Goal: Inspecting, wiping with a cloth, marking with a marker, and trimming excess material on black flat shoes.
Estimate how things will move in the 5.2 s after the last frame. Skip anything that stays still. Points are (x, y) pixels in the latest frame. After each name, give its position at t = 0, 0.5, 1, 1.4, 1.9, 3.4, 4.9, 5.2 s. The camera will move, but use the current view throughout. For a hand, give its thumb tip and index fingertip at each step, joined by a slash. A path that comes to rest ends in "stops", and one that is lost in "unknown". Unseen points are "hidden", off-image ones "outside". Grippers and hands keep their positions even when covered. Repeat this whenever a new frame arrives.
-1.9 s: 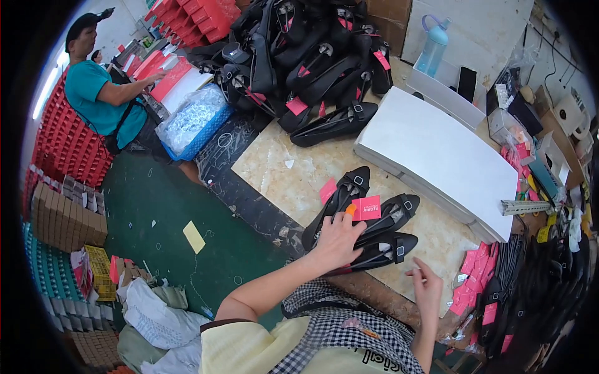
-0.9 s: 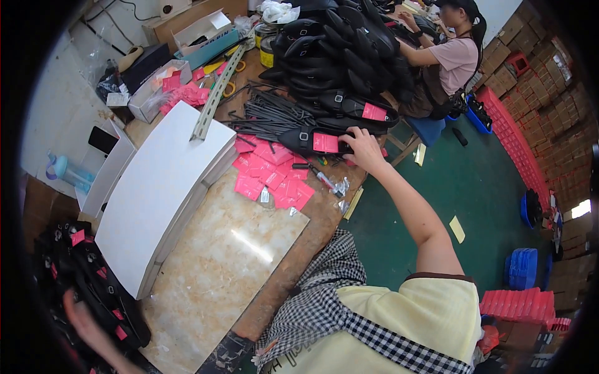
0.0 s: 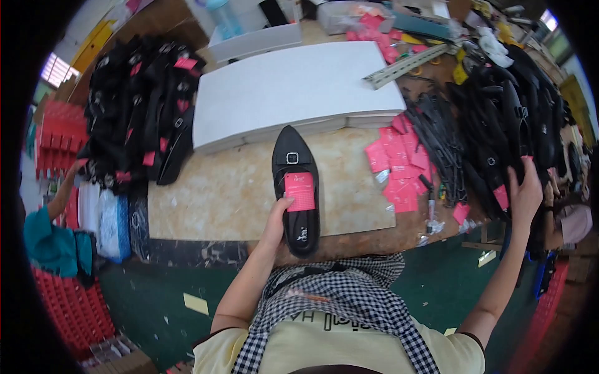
black buckled flat shoe with pink tag: (297, 190) (254, 213) (270, 197) stops
black buckled flat shoe with pink tag: (518, 131) (306, 169) (341, 188) stops
marker pen: (431, 209) (431, 209) (431, 209) (431, 209) (431, 199) (361, 174) (327, 177) (328, 176)
left hand: (286, 196)/(302, 198) (253, 220)/(243, 207) (325, 254)/(321, 235) (293, 95)/(290, 77) (320, 153)/(325, 136) (335, 168)/(333, 153) (300, 176)/(301, 150) (302, 175)/(303, 150)
right hand: (511, 169)/(521, 155) (321, 180)/(320, 166) (363, 202)/(370, 183) (370, 209)/(375, 186) (427, 207)/(435, 192) (345, 161)/(344, 165) (306, 171)/(312, 168) (308, 170)/(313, 168)

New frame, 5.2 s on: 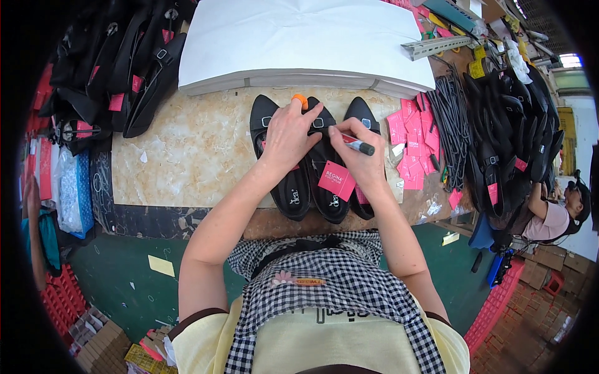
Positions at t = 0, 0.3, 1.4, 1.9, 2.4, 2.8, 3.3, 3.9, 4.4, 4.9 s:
marker pen: (355, 143) (350, 145) (429, 180) stops
white tissue paper: (304, 39) (304, 39) (364, 181) (415, 146) (358, 144) (362, 137) stops
white tissue paper: hidden hidden hidden hidden hidden (314, 38) (387, 184) (323, 157) (316, 134) (321, 138)
white tissue paper: hidden hidden hidden hidden hidden hidden hidden hidden (313, 37) (343, 51)
left hand: (314, 134)/(322, 105) (312, 133)/(320, 105) (370, 232)/(376, 218) (382, 198)/(374, 165) (380, 227)/(367, 193) (305, 42)/(303, 17) (388, 232)/(387, 216) (354, 228)/(337, 194) (351, 218)/(337, 192) (356, 103)/(351, 89)
right hand: (332, 132)/(338, 131) (330, 133)/(336, 131) (384, 192)/(365, 165) (398, 162)/(400, 147) (360, 143)/(370, 118) (391, 170)/(400, 145) (384, 173)/(364, 159) (324, 159)/(319, 143) (317, 140)/(325, 104) (383, 163)/(395, 132)

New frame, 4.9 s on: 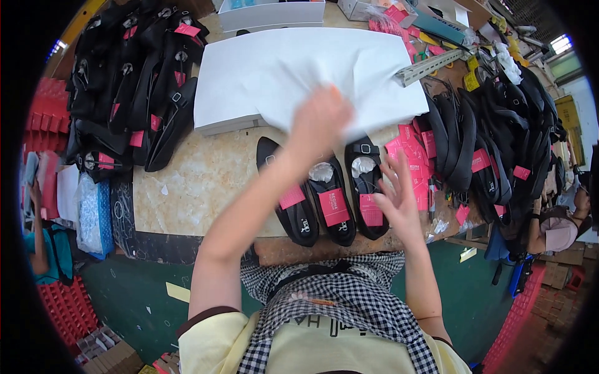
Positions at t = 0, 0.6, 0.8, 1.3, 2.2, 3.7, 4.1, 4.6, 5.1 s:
black buckled flat shoe with pink tag: (288, 193) (288, 193) (288, 193) (285, 191) (284, 192) (277, 181) (238, 195) (221, 193) (221, 193)
black buckled flat shoe with pink tag: (329, 192) (329, 192) (329, 192) (329, 192) (329, 192) (329, 192) (329, 192) (309, 192) (281, 170)
white tissue paper: (321, 172) (321, 172) (321, 172) (321, 172) (321, 172) (321, 172) (321, 172) (311, 166) (279, 148)
white tissue paper: (332, 89) (281, 198) (281, 179) (273, 177) (274, 174) (266, 154) (236, 168) (229, 172) (222, 176)
thin black plastic stick: hidden hidden hidden hidden hidden (292, 172) (239, 199) (212, 202) (212, 202)
left hand: (351, 135)/(345, 123) (261, 173)/(266, 150) (317, 230)/(298, 202) (324, 246)/(309, 224) (285, 231)/(279, 210) (252, 205)/(279, 183) (221, 196)/(217, 187) (290, 194)/(315, 192) (266, 189)/(284, 175)
right hand: (381, 189)/(391, 157) (297, 212)/(285, 174) (301, 183)/(293, 169) (272, 178)/(274, 146) (522, 142)/(530, 126) (307, 199)/(305, 182) (414, 166)/(413, 161) (422, 164)/(427, 155) (324, 210)/(316, 190)

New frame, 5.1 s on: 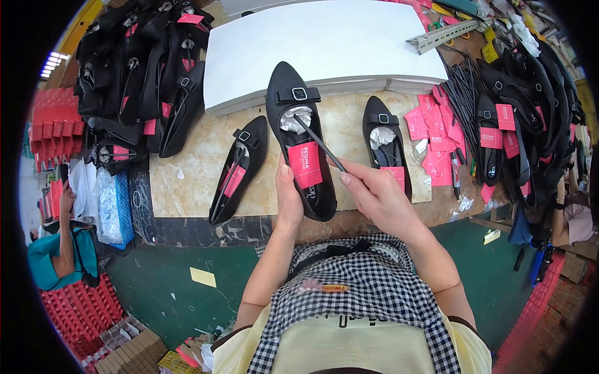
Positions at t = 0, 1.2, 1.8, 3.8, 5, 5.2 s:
black buckled flat shoe with pink tag: (299, 142) (270, 168) (270, 168) hidden hidden hidden
black buckled flat shoe with pink tag: (387, 151) (362, 169) (299, 145) hidden hidden hidden
black buckled flat shoe with pink tag: (490, 138) (490, 138) (490, 138) (489, 141) (298, 173) (298, 173)
white tissue paper: (382, 137) (365, 146) (292, 127) hidden hidden hidden
thin black plastic stick: (320, 144) (265, 173) (265, 173) hidden hidden hidden
thin black plastic stick: hidden (430, 132) (318, 154) hidden hidden hidden
left hand: (283, 162)/(303, 148) (332, 168)/(357, 176) (284, 164)/(297, 149) (122, 81)/(123, 68) (326, 213)/(308, 172) (357, 237)/(351, 225)
right hand: (343, 181)/(335, 161) (433, 135)/(436, 132) (341, 194)/(331, 167) (501, 151)/(510, 144) (382, 209)/(382, 198) (383, 214)/(384, 200)

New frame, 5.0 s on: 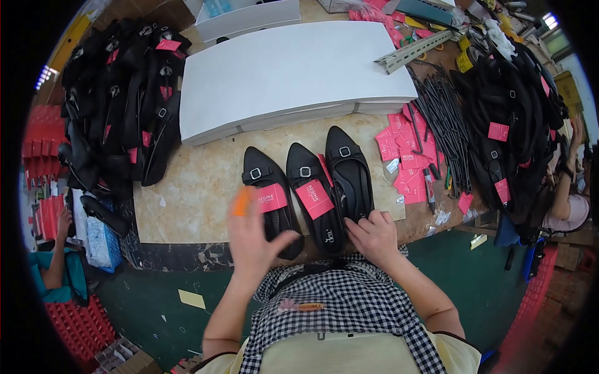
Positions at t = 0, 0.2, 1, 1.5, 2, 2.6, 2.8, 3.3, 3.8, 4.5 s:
black buckled flat shoe with pink tag: (314, 197) (309, 195) (305, 187) (305, 187) (305, 187) (305, 187) (305, 187) (305, 187) (304, 190) (309, 180)
black buckled flat shoe with pink tag: (350, 180) (347, 181) (343, 164) (348, 178) (350, 180) (353, 191) (353, 191) (353, 191) (353, 191) (358, 174)
white tissue paper: hidden (284, 72) (390, 205) (383, 167) (343, 164) hidden hidden hidden (352, 156) (352, 156)
white tissue paper: hidden hidden hidden hidden (303, 74) (332, 102) (363, 210) (339, 152) (306, 184) hidden
left hand: (298, 238)/(278, 201) (332, 259)/(325, 248) (384, 259)/(384, 246) (375, 226)/(367, 216) (374, 241)/(362, 236) (350, 163)/(345, 151) (365, 246)/(365, 232) (337, 221)/(315, 190) (352, 255)/(336, 232) (335, 166)/(317, 151)
right hand: (355, 230)/(353, 220) (355, 236)/(355, 222) (397, 212)/(376, 192) (372, 190)/(374, 162) (343, 162)/(347, 137) (394, 188)/(394, 159) (369, 213)/(355, 197) (335, 172)/(334, 145) (312, 188)/(311, 180) (325, 166)/(328, 142)

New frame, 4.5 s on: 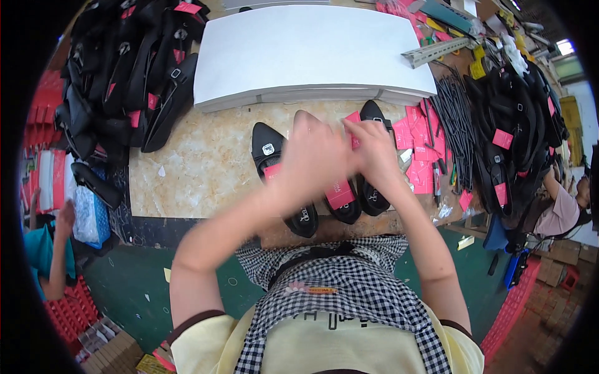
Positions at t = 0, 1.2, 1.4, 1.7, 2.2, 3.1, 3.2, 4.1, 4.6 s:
black buckled flat shoe with pink tag: (281, 180) (275, 178) (272, 177) (280, 181) (274, 172) (290, 156) (291, 153) (282, 164) (223, 171)
white tissue paper: (309, 51) (281, 188) (263, 168) (269, 164) (270, 151) (287, 127) (288, 124) (262, 133) hidden
thin black plastic stick: hidden hidden hidden hidden hidden (468, 160) (458, 150) (291, 146) (258, 167)
left hand: (351, 149)/(332, 132) (322, 226)/(303, 204) (329, 232)/(308, 209) (328, 232)/(308, 209) (246, 191)/(295, 192) (251, 171)/(309, 173) (252, 169)/(307, 167) (257, 187)/(290, 164) (250, 180)/(233, 161)
right hand: (340, 148)/(344, 124) (295, 177)/(284, 166) (273, 173)/(269, 163) (275, 158)/(275, 134) (427, 145)/(428, 134) (462, 160)/(459, 157) (451, 152)/(451, 145) (305, 184)/(306, 160) (427, 117)/(431, 115)

